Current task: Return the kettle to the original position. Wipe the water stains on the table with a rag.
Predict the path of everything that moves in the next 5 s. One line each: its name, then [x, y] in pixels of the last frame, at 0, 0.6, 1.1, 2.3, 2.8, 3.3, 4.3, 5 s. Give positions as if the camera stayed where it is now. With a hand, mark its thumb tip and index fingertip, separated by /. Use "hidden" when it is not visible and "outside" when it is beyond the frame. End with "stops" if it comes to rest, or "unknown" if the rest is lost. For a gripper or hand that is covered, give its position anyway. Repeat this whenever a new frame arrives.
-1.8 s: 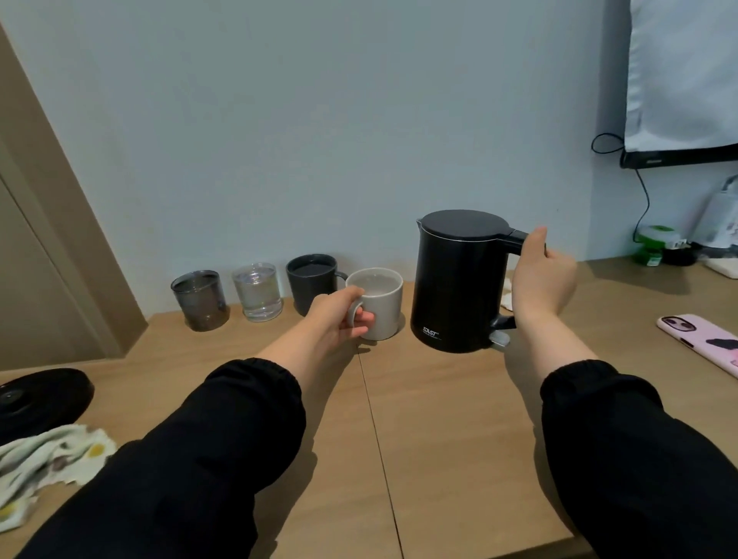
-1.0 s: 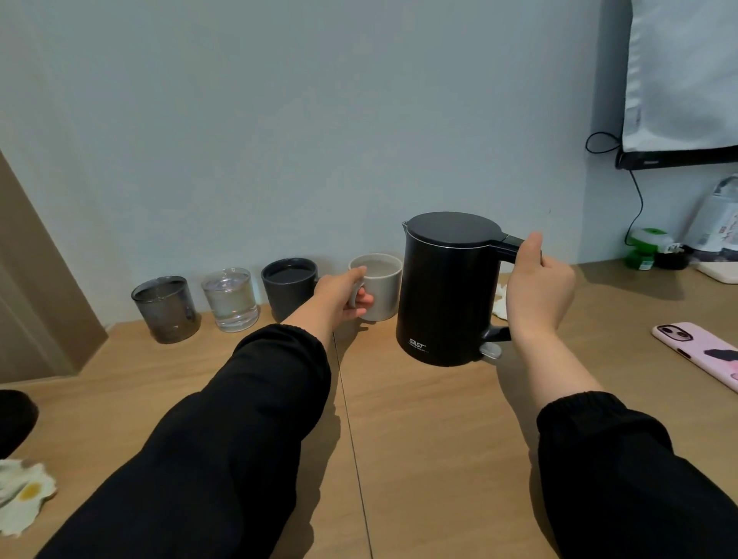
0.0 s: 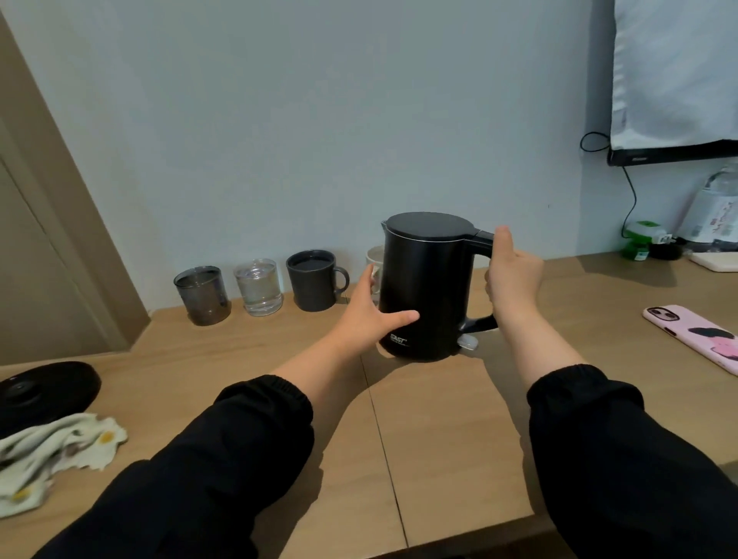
black electric kettle: [427, 287] [158, 299] outside outside stops
polka-dot rag: [52, 454] [52, 454] [52, 454] [52, 454] [52, 454] [187, 405] [233, 381] [317, 325]
left hand: [418, 311]/[374, 262] [161, 340]/[105, 276] outside outside outside [129, 445]/[141, 401] [72, 446]/[89, 405] [146, 430]/[156, 389]
right hand: [496, 225]/[504, 264] [238, 215]/[252, 259] outside/[42, 280] [59, 245]/[63, 294] [55, 286]/[47, 291] [181, 405]/[179, 387] [208, 396]/[200, 367] [301, 334]/[310, 322]

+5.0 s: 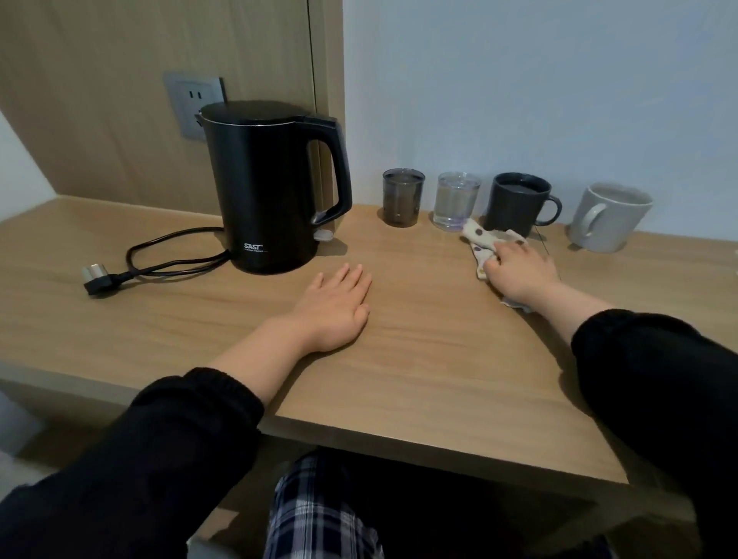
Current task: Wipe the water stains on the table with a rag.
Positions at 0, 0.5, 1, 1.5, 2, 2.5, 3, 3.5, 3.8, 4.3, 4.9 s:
polka-dot rag: [496, 256] [598, 275] [648, 309] [609, 306] [570, 305] [554, 273] [598, 278] [563, 304] [579, 275] [625, 293] [445, 315]
left hand: [366, 300]/[369, 269] [431, 295]/[422, 267] [435, 297]/[433, 267] [439, 298]/[435, 271] [463, 288]/[451, 267] [483, 281]/[481, 254] [483, 282]/[481, 255] [485, 283]/[483, 255] [484, 282]/[482, 255] [481, 285]/[479, 261] [289, 330]/[301, 295]
right hand: [496, 258]/[499, 250] [600, 280]/[606, 273] [637, 313]/[645, 306] [589, 315]/[607, 299] [598, 298]/[563, 281] [548, 261]/[545, 242] [600, 272]/[590, 254] [543, 309]/[537, 276] [565, 268]/[571, 249] [612, 288]/[623, 277] [423, 311]/[443, 289]

